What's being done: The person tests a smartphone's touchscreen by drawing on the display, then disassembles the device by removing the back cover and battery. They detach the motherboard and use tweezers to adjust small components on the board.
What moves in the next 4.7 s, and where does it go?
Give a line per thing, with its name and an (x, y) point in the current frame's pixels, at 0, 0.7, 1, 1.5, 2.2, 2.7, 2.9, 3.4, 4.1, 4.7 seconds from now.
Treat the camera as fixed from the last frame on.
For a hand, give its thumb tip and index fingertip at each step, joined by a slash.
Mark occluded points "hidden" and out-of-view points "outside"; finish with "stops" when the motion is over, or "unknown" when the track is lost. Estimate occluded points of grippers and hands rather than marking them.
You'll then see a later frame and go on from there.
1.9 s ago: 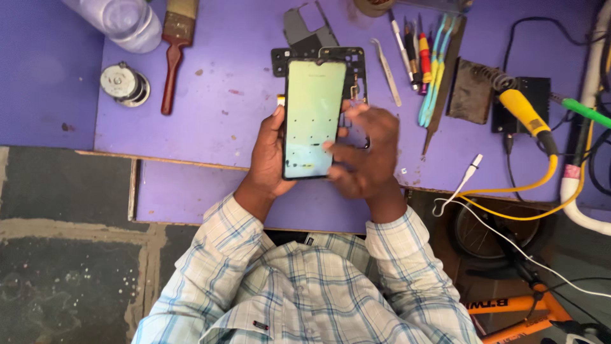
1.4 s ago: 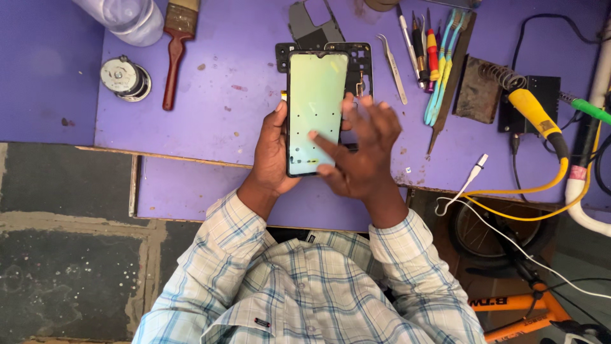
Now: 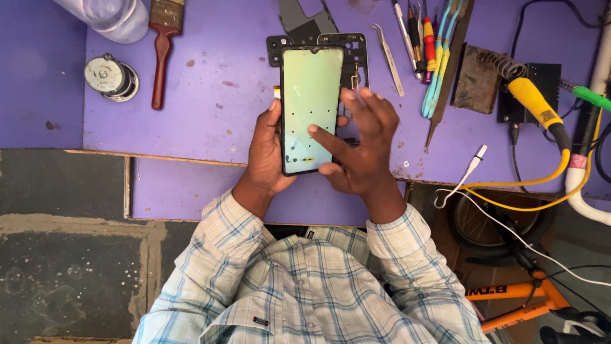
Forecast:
left hand: (273, 101)/(319, 94) (276, 102)/(324, 95) (280, 102)/(316, 100) (276, 100)/(323, 82) (277, 106)/(320, 96) (268, 97)/(316, 78) (270, 97)/(320, 81) (272, 99)/(323, 85) (273, 103)/(309, 98) (275, 98)/(322, 82)
right hand: (318, 169)/(310, 127) (326, 177)/(317, 131) (313, 178)/(300, 132) (383, 142)/(363, 105) (311, 203)/(297, 157) (388, 149)/(361, 139) (356, 156)/(342, 142) (338, 158)/(332, 133) (309, 191)/(294, 146) (360, 133)/(350, 107)

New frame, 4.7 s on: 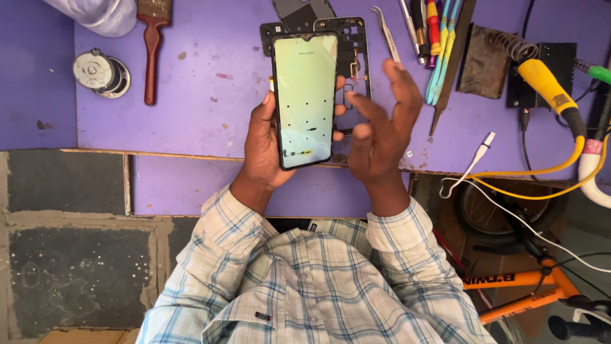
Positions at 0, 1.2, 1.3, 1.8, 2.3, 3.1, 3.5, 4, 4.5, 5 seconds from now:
left hand: (269, 88)/(320, 69) (263, 91)/(308, 75) (263, 90)/(307, 76) (268, 89)/(322, 75) (268, 93)/(320, 77) (266, 90)/(322, 75) (266, 92)/(320, 73) (271, 95)/(321, 72) (271, 95)/(323, 80) (271, 99)/(314, 89)
right hand: (361, 124)/(350, 96) (301, 192)/(289, 149) (305, 183)/(293, 139) (346, 141)/(339, 111) (339, 163)/(331, 110) (329, 147)/(329, 131) (339, 132)/(337, 123) (335, 134)/(332, 114) (323, 143)/(323, 121) (313, 154)/(311, 103)

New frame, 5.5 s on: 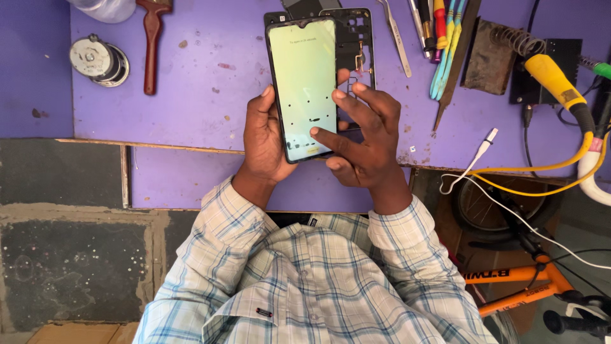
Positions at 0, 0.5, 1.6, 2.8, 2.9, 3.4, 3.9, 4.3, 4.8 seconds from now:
left hand: (265, 86)/(308, 80) (268, 85)/(322, 65) (273, 84)/(324, 66) (271, 91)/(323, 83) (271, 93)/(322, 83) (273, 92)/(327, 81) (273, 94)/(320, 90) (274, 92)/(325, 76) (275, 90)/(329, 81)
right hand: (325, 167)/(312, 131) (326, 142)/(340, 112) (333, 152)/(368, 96) (326, 141)/(353, 98) (325, 139)/(351, 98) (326, 160)/(327, 138) (329, 177)/(322, 150) (360, 127)/(361, 73) (335, 127)/(354, 89)

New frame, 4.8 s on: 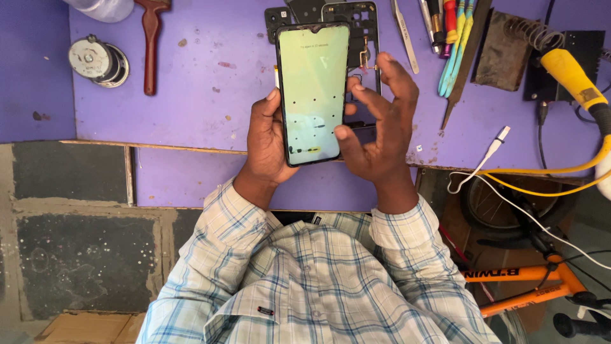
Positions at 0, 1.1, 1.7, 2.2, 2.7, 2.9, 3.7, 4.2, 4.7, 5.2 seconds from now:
left hand: (274, 88)/(330, 78) (278, 91)/(336, 83) (276, 89)/(333, 80) (276, 86)/(332, 77) (274, 86)/(332, 70) (275, 87)/(331, 71) (272, 94)/(311, 86) (274, 91)/(318, 83) stops
right hand: (337, 127)/(357, 87) (343, 126)/(365, 88) (338, 126)/(357, 89) (363, 116)/(355, 106) (364, 128)/(372, 139) (365, 122)/(371, 130) (322, 150)/(314, 122) (339, 142)/(334, 113) (340, 128)/(337, 95) (336, 144)/(325, 114)

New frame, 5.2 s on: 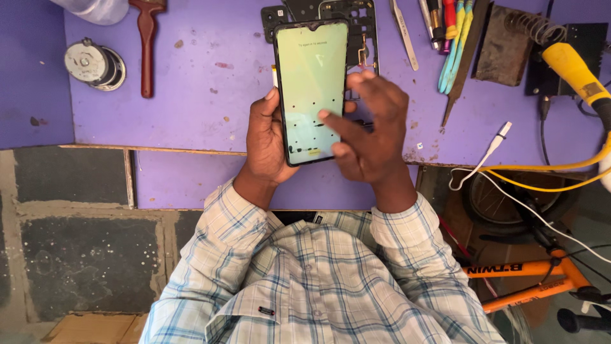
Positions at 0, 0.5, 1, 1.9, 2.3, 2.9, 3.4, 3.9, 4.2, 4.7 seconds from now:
smartphone with back cover removed: (312, 94) (311, 92) (309, 90) (310, 92) (312, 92) (314, 94) (313, 93) (329, 93) (332, 96) (337, 128)
left hand: (270, 89)/(317, 81) (272, 87)/(327, 74) (267, 89)/(313, 85) (271, 85)/(325, 63) (275, 83)/(327, 62) (275, 89)/(326, 80) (274, 91)/(327, 80) (300, 83)/(342, 70) (316, 121)/(310, 71) (319, 153)/(308, 96)
right hand: (334, 144)/(323, 112) (348, 155)/(333, 133) (335, 168)/(317, 131) (432, 134)/(420, 107) (427, 125)/(412, 107) (335, 145)/(336, 129) (346, 136)/(346, 123) (316, 174)/(346, 118) (312, 169)/(323, 126) (333, 185)/(336, 140)

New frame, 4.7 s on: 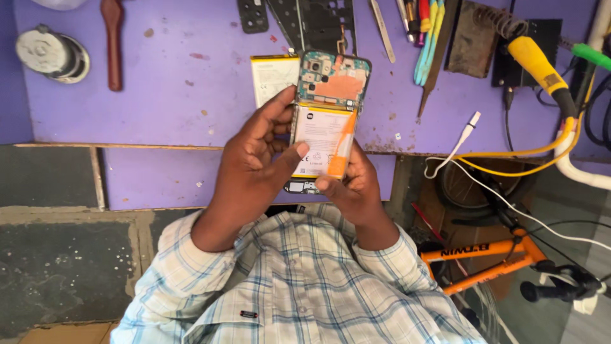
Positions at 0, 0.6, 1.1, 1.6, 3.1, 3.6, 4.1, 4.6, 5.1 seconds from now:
smartphone with back cover removed: (325, 122) (308, 141) (297, 143) (295, 143) (293, 161) (287, 155) stops
left hand: (307, 149)/(294, 89) (291, 166)/(279, 122) (283, 166)/(263, 125) (279, 164)/(261, 125) (264, 169)/(280, 140) (258, 166)/(279, 139) (259, 165)/(282, 138) (263, 164)/(284, 137) (267, 166)/(285, 139)
right hand: (321, 181)/(323, 134) (317, 167)/(332, 126) (321, 159)/(325, 130) (326, 159)/(320, 133) (296, 211)/(319, 151) (298, 198)/(319, 159) (320, 178)/(328, 157) (290, 212)/(306, 176) (292, 207)/(302, 182)

